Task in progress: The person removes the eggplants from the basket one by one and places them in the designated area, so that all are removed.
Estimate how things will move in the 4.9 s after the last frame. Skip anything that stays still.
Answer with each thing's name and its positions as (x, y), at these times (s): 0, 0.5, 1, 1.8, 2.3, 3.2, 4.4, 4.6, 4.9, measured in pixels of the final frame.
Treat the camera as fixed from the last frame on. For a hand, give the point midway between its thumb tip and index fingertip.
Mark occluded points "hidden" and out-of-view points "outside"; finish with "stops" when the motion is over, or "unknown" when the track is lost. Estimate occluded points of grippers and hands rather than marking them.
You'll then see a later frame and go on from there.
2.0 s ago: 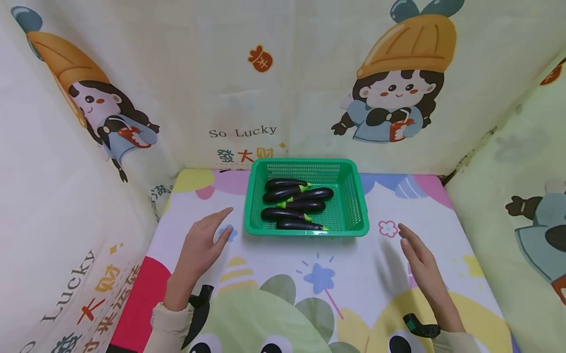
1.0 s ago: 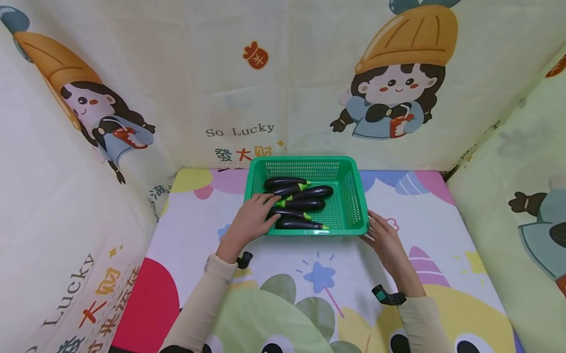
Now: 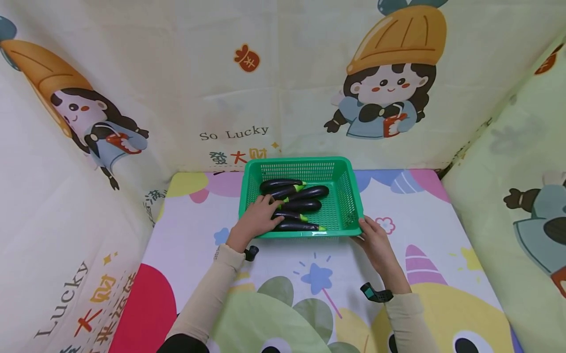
dark purple eggplant: (283, 215) (283, 215) (283, 214) (289, 208) (288, 205) (262, 187) (225, 198) (224, 204) (223, 213)
left hand: (283, 212) (283, 215) (282, 214) (284, 208) (281, 205) (255, 183) (216, 198) (216, 203) (215, 213)

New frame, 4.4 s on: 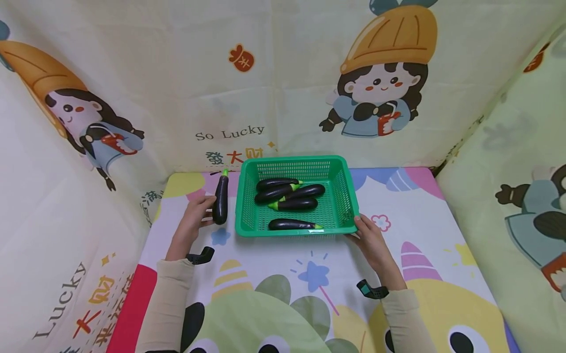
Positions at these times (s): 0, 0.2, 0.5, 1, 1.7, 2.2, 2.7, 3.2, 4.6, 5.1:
dark purple eggplant: (221, 197) (220, 203) (220, 212) (217, 221) (231, 223) stops
left hand: (213, 198) (212, 203) (212, 212) (211, 219) (207, 216) (218, 205) (264, 205) (293, 217) (297, 225) (295, 226)

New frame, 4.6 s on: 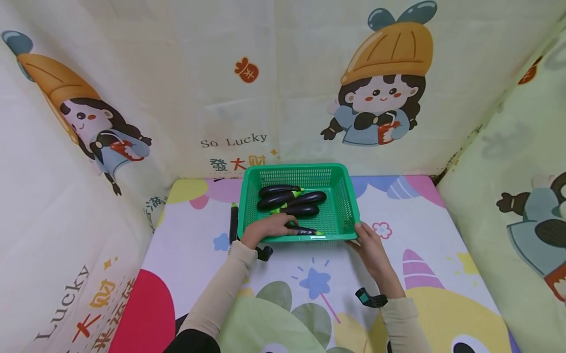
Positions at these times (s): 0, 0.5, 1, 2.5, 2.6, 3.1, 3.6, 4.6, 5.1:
dark purple eggplant: (296, 230) (296, 230) (294, 223) (264, 194) (260, 192) (243, 195) (229, 199) (221, 216) (222, 217)
left hand: (298, 231) (296, 231) (292, 222) (256, 196) (253, 195) (237, 194) (223, 199) (216, 216) (216, 217)

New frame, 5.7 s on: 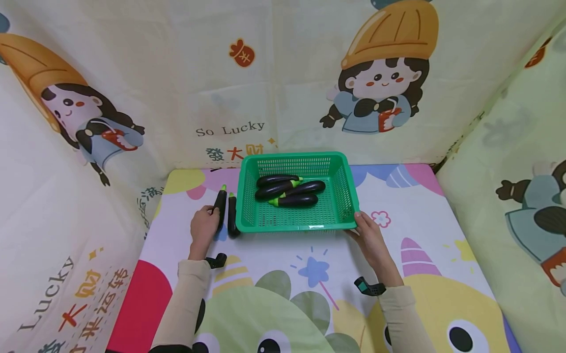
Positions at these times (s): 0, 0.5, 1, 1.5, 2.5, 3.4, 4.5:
left hand: (211, 209) (209, 204) (223, 192) (246, 190) (292, 193) (304, 198) (303, 208)

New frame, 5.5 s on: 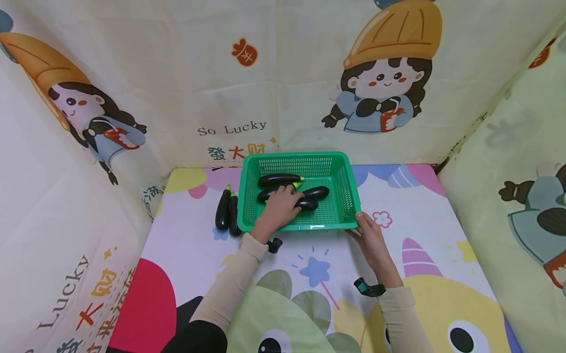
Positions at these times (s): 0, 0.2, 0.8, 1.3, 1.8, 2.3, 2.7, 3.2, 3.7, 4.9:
dark purple eggplant: (295, 204) (293, 201) (285, 194) (273, 180) (248, 180) (220, 191) (210, 199) (207, 207) stops
left hand: (302, 202) (299, 200) (288, 191) (272, 176) (242, 171) (214, 181) (204, 190) (201, 198) (203, 201) (197, 195)

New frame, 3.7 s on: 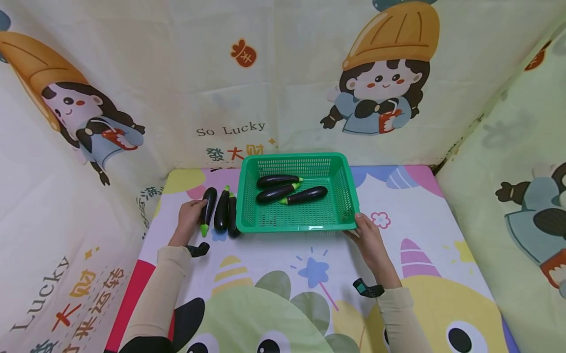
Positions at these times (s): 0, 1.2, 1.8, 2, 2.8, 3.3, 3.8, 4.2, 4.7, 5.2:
left hand: (202, 202) (196, 196) (221, 180) (232, 178) (271, 184) (278, 190) stops

